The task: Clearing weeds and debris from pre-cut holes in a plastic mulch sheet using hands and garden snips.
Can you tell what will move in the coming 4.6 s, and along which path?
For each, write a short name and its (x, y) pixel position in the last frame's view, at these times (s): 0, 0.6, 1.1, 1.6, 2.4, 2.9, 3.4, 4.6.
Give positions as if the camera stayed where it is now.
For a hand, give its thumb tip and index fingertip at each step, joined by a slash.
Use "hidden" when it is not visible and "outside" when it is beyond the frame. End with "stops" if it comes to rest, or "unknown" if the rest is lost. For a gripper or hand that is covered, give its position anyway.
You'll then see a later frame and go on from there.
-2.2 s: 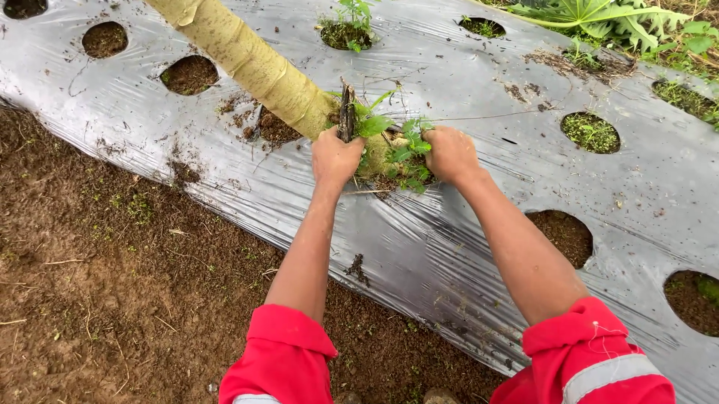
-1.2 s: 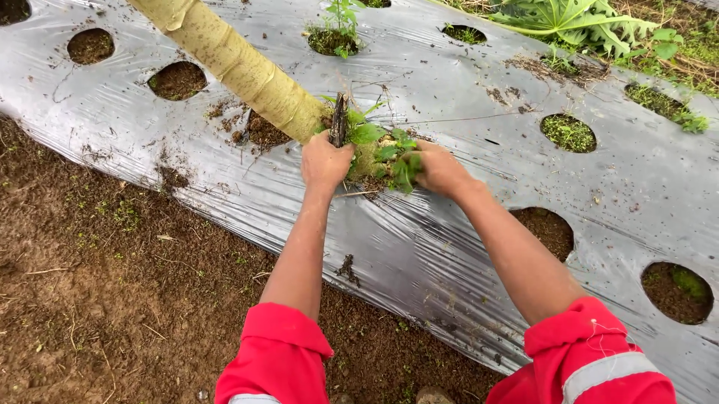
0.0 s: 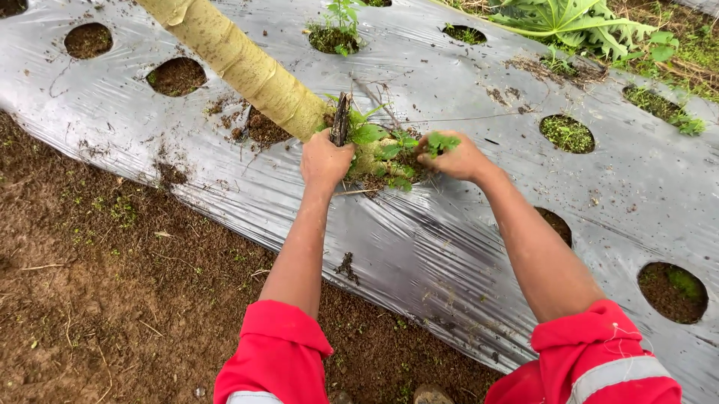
bundle of weeds with dark stick: (348, 123) (346, 124) (346, 125) (347, 124) (347, 123) (348, 123) (344, 119) (402, 121)
small broad-leaved weed clump: (436, 145) (442, 125) (390, 171) (454, 99) (354, 177) (428, 141) (446, 142) (417, 156)
left hand: (347, 148)/(344, 145) (349, 150)/(346, 147) (348, 149)/(347, 146) (351, 147)/(349, 149) (348, 142)/(346, 147) (351, 146)/(348, 148) (348, 142)/(345, 144) (427, 127)/(395, 144)
right hand: (420, 158)/(415, 147) (413, 141)/(422, 125) (397, 188)/(388, 177) (432, 94)/(433, 102) (357, 196)/(360, 181) (422, 158)/(429, 153) (434, 167)/(429, 158) (431, 150)/(422, 140)

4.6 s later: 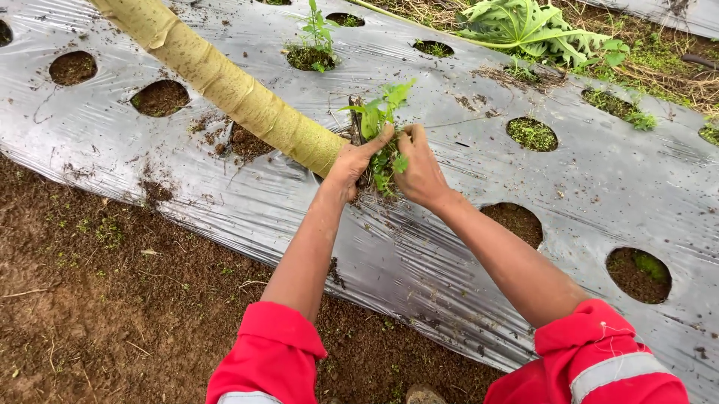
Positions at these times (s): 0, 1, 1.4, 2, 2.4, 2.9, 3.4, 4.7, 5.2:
bundle of weeds with dark stick: (373, 129) (432, 147) (472, 56) (470, 143) (470, 139) (473, 134) stops
tuft of tiny weeds with soil: (531, 134) (531, 134) (531, 134) (531, 134) (529, 137) (562, 117) (531, 140) (544, 135) (535, 125)
left hand: (395, 132)/(370, 151) (456, 174)/(412, 143) (511, 75)/(474, 61) (483, 168)/(456, 147) (475, 163)/(448, 144) (485, 155)/(451, 138) stops
right hand: (402, 154)/(394, 146) (500, 169)/(508, 162) (556, 177)/(557, 175) (530, 151)/(549, 137) (541, 152)/(541, 149) (557, 127)/(560, 125) (525, 148)/(525, 147) (530, 150)/(536, 150) (519, 137)/(522, 133)

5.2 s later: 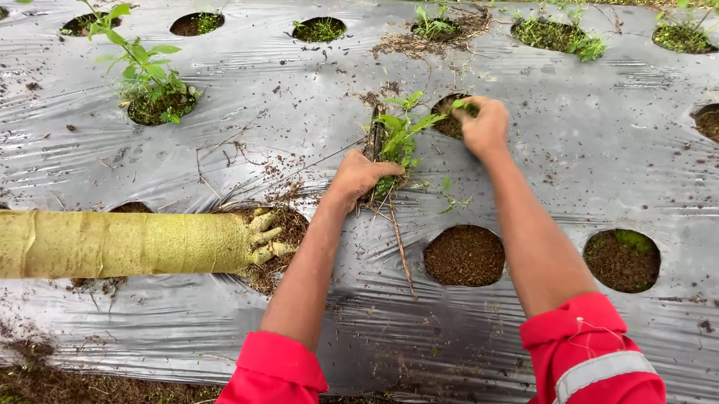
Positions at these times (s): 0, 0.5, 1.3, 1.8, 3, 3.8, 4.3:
tuft of tiny weeds with soil: (463, 108) (464, 102) (468, 118) (503, 106) (499, 100) (426, 171) hidden
left hand: (407, 178)/(369, 155) (405, 176)/(368, 155) (405, 176)/(369, 156) (408, 177)/(368, 154) (402, 170)/(368, 152) (415, 173)/(382, 157) (457, 182)/(405, 165)
right hand: (451, 118)/(453, 114) (459, 112)/(464, 92) (450, 121)/(453, 109) (484, 106)/(485, 101) (478, 101)/(482, 92) (420, 188)/(420, 153) (426, 170)/(423, 148)

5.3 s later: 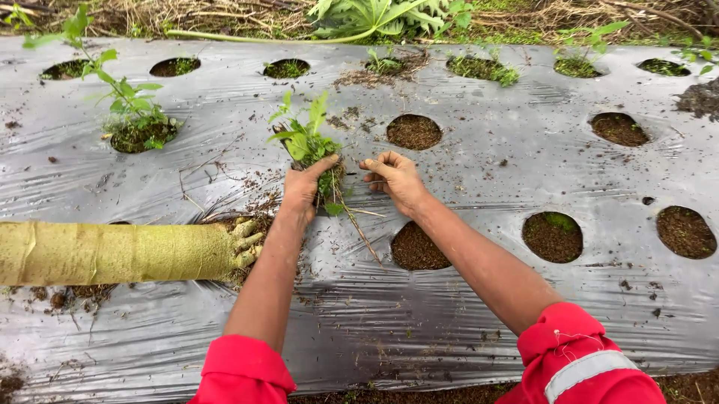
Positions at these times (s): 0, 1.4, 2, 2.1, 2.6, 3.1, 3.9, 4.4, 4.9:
bundle of weeds with dark stick: (311, 151) (214, 144) (204, 150) (203, 149) (184, 147) (137, 162) stops
tall leafy weed: (126, 97) (126, 97) (126, 97) (126, 97) (126, 97) (126, 97) (135, 85) (145, 84) (132, 71)
left hand: (339, 157)/(312, 164) (238, 142)/(225, 147) (217, 138)/(209, 181) (216, 137)/(210, 181) (195, 131)/(196, 176) (140, 133)/(162, 196) (148, 132)/(170, 199) stops
right hand: (366, 160)/(377, 165) (224, 100)/(229, 99) (173, 134)/(175, 127) (179, 128)/(177, 125) (186, 76)/(185, 74) (165, 150)/(167, 148) (159, 102)/(167, 105) (153, 120)/(163, 130) (145, 89)/(153, 99)

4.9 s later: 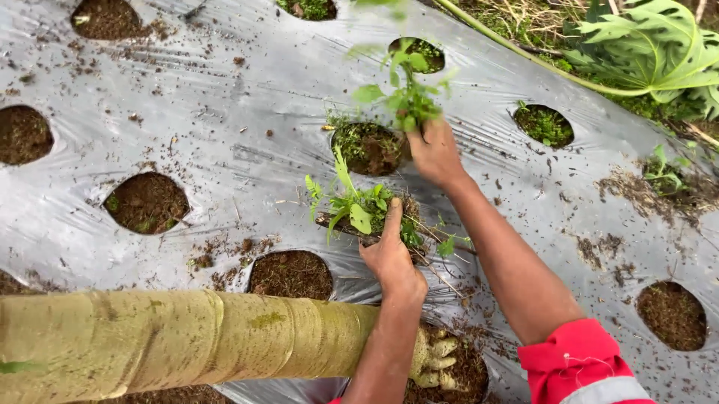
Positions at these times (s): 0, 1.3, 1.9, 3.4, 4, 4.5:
bundle of weeds with dark stick: (365, 211) (363, 214) (363, 212) (360, 215) (360, 216) (438, 215)
tall leafy weed: (409, 90) (297, 139) (359, 104) (364, 70) (364, 109) (562, 297)
left hand: (401, 199)/(362, 249) (394, 199)/(359, 246) (393, 198)/(363, 246) (392, 201)/(354, 244) (391, 197)/(352, 242) (432, 240)/(430, 227)
right hand: (406, 113)/(400, 118) (348, 131)/(334, 134) (402, 131)/(379, 121) (372, 97)/(364, 85) (376, 143)/(380, 129) (578, 311)/(561, 295)

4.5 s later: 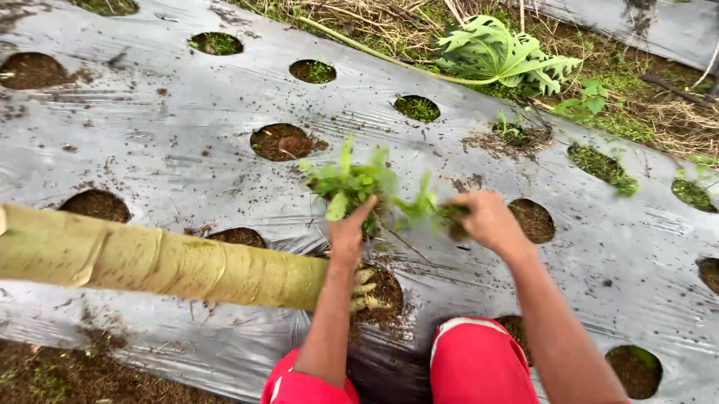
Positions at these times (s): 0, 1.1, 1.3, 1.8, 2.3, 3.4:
bundle of weeds with dark stick: (353, 191) (158, 372) outside outside outside hidden
left hand: (349, 208)/(352, 205) (193, 390)/(192, 344) outside outside outside unknown
right hand: (448, 222)/(437, 216) (216, 338)/(194, 320) outside outside outside outside

